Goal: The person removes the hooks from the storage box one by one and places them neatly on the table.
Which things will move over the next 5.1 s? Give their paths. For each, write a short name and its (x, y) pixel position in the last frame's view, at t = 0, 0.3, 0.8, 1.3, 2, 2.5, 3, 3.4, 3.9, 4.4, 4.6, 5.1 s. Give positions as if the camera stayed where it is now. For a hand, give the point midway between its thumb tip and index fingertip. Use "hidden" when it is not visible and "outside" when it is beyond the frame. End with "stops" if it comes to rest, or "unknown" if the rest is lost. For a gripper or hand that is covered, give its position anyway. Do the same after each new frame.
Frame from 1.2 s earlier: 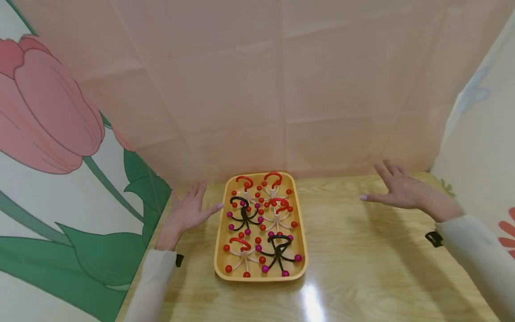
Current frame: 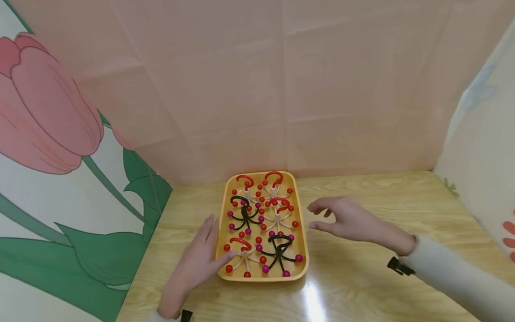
black hook with magenta balls: (278, 252) (278, 252) (278, 252) (280, 252) (280, 251) (278, 243) (294, 219) (308, 203) (322, 191) (322, 184) stops
left hand: (235, 234) (241, 244) (245, 252) stops
right hand: (318, 219) (303, 230) (295, 241) (295, 244) (295, 243) (296, 234) (319, 203) (334, 188) (346, 173) (342, 168) stops

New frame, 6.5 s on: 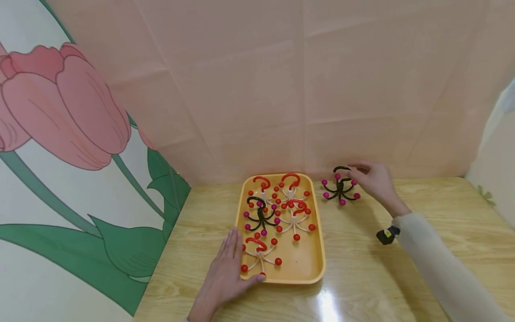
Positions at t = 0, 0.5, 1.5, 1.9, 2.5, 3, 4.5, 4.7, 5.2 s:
white and red hook: (260, 255) (260, 255) (260, 255) (260, 255) (260, 255) (260, 254) (271, 242) (276, 236) (306, 217)
right hand: (356, 168) (333, 175) (278, 229) (270, 245) (268, 247) (268, 243) (283, 231) (290, 223) (327, 201)

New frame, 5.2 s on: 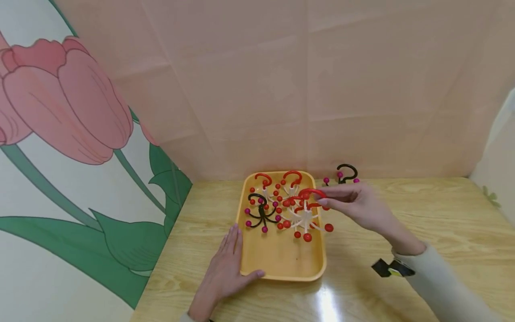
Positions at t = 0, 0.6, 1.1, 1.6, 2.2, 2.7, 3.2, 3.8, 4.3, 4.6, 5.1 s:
white and red hook: (307, 215) (357, 195) (378, 190) (384, 186) stops
right hand: (329, 199) (384, 180) (403, 175) (407, 172) (403, 172) (403, 173) (402, 174) (397, 167) (366, 173) (341, 186) (319, 197)

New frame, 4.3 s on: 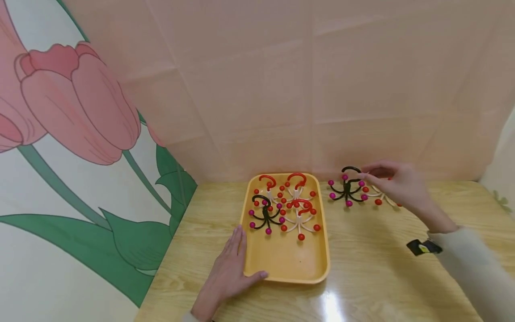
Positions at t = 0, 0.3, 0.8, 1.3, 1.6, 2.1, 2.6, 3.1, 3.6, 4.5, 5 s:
white and red hook: (299, 220) (299, 220) (299, 220) (299, 220) (298, 220) (299, 220) (299, 220) (300, 215) (310, 206) (351, 204) (357, 206)
right hand: (371, 175) (345, 188) (322, 199) (314, 208) (315, 211) (316, 210) (316, 208) (317, 203) (330, 191) (374, 189) (381, 192)

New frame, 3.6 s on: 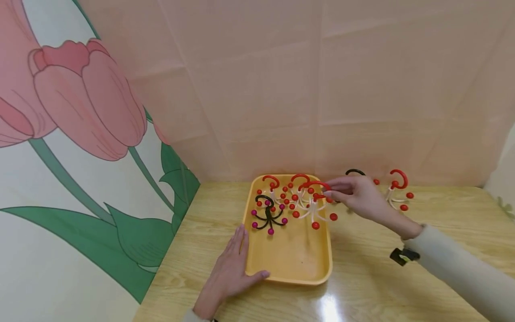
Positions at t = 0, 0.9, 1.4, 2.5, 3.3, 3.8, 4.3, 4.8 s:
white and red hook: (313, 207) (354, 206) (360, 208) (353, 212) stops
right hand: (334, 192) (377, 192) (384, 195) (373, 198) (372, 200) (366, 190) (330, 186) (293, 192)

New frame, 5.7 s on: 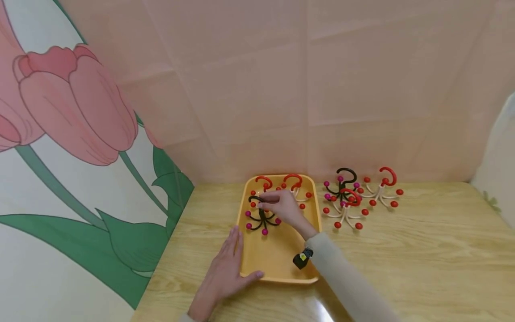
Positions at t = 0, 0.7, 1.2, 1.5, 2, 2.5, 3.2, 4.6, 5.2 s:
black hook with magenta balls: (262, 214) (262, 213) (260, 210) (260, 209) (279, 208) (321, 218) (378, 224) (387, 220) (385, 219)
right hand: (267, 201) (269, 201) (269, 198) (271, 196) (292, 193) (345, 203) (406, 206) (412, 207) (410, 206)

